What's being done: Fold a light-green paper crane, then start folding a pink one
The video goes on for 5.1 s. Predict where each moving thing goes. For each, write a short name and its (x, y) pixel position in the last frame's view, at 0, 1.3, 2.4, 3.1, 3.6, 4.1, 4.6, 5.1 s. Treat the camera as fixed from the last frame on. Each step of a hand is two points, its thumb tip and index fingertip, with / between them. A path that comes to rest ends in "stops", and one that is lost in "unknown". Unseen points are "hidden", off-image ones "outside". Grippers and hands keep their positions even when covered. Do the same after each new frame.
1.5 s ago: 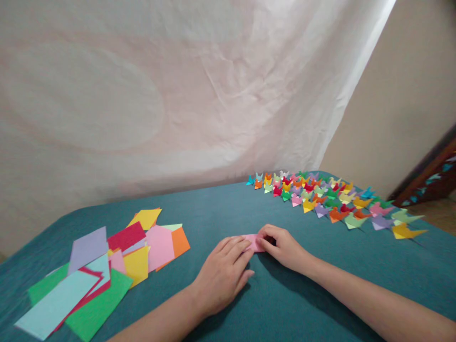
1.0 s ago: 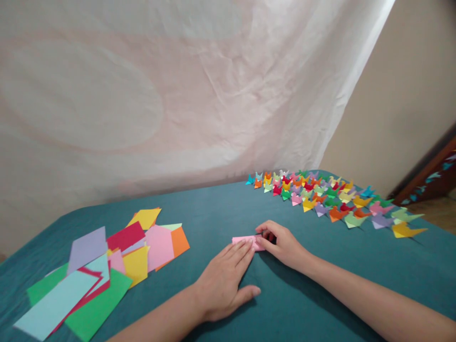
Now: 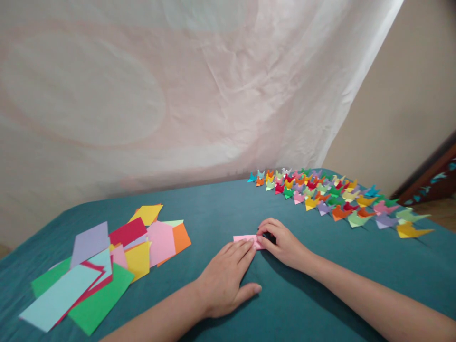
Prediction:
right hand: (261, 237)/(258, 238) (260, 243)/(259, 240) (258, 246)/(250, 239) (259, 245)/(250, 238) (259, 254)/(248, 252) (261, 257)/(253, 254) (271, 253)/(266, 254) (268, 256)/(258, 252)

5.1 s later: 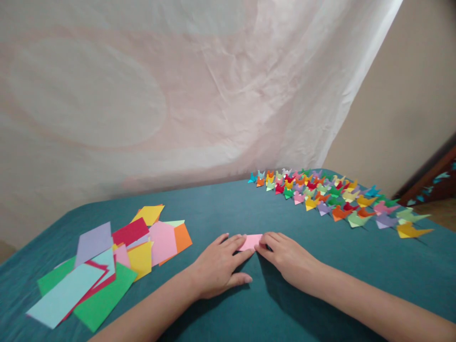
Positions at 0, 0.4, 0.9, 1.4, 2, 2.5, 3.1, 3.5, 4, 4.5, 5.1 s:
pink folded origami paper: (250, 242) (249, 243) (247, 243) (246, 242) (249, 241) (250, 242) (247, 243) (248, 241) (249, 252) (254, 248) (250, 245)
left hand: (252, 283)/(256, 251) (246, 273)/(244, 257) (239, 269)/(237, 261) (242, 255)/(237, 250) (251, 252)/(251, 234) (247, 251)/(251, 233) (238, 238)/(242, 228) (235, 235)/(240, 228) (235, 237)/(244, 231) (243, 255)/(256, 245) (245, 259)/(246, 257)
right hand: (267, 255)/(258, 251) (265, 253)/(262, 253) (269, 250)/(261, 257) (265, 248)/(256, 247) (264, 247)/(256, 239) (265, 247)/(256, 234) (262, 243)/(255, 237) (261, 250)/(255, 234) (263, 278)/(252, 250) (265, 254)/(252, 249) (265, 250)/(256, 252)

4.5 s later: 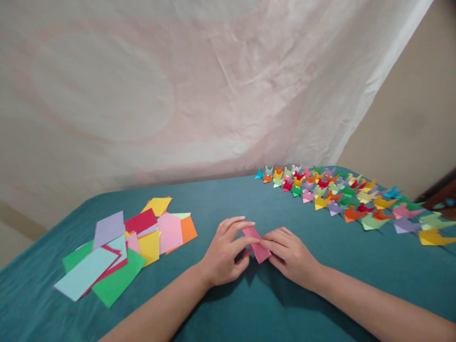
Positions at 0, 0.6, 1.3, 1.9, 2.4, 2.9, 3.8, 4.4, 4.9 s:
pink folded origami paper: (256, 245) (254, 242) (253, 240) (250, 234) stops
left hand: (245, 251)/(259, 242) (247, 255)/(249, 253) (245, 237)/(243, 247) (271, 280)/(263, 243) (269, 278)/(262, 244) stops
right hand: (268, 252)/(255, 246) (268, 247)/(259, 248) (264, 237)/(262, 243) (263, 235)/(263, 241) (262, 237)/(256, 237) (264, 236)/(260, 235) (268, 231)/(261, 234) (264, 234)/(258, 235) (263, 235)/(259, 235)

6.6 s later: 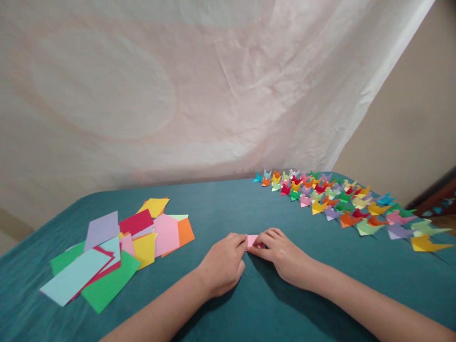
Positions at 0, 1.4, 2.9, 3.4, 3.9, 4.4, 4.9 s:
pink folded origami paper: (251, 241) (251, 242) (244, 243) (248, 244) (245, 223) (243, 228) (241, 228)
right hand: (264, 254)/(247, 251) (269, 256)/(257, 255) (261, 245)/(254, 244) (249, 242)/(252, 241) (246, 222)/(249, 229) (253, 222)/(253, 214) (251, 227)/(250, 218)

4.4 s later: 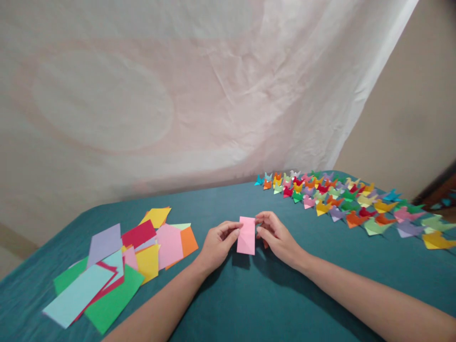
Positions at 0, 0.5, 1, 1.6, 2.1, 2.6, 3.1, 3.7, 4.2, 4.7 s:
left hand: (241, 231)/(244, 227) (241, 230)/(244, 226) (241, 230)/(244, 226) (242, 231)/(244, 226) (245, 239)/(248, 232) stops
right hand: (257, 229)/(256, 220) (255, 234)/(253, 224) (254, 236)/(252, 227) (254, 235)/(252, 230) (252, 236)/(251, 231) (252, 239)/(249, 232) (256, 233)/(249, 230) stops

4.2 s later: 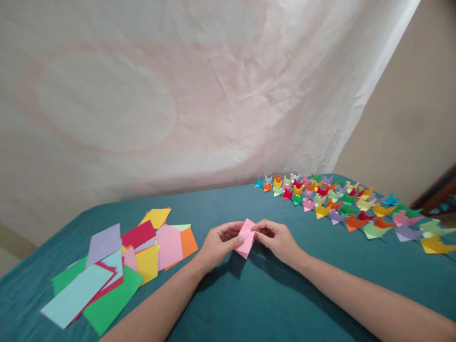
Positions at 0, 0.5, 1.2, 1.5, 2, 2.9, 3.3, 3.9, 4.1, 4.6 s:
left hand: (245, 240)/(246, 226) (246, 241)/(245, 231) (246, 242)/(247, 232) (245, 240)/(246, 228) (246, 242)/(248, 229) (246, 242)/(251, 232) (248, 245)/(251, 234) (248, 243)/(249, 237) (247, 241)/(247, 239) (245, 237)/(245, 239)

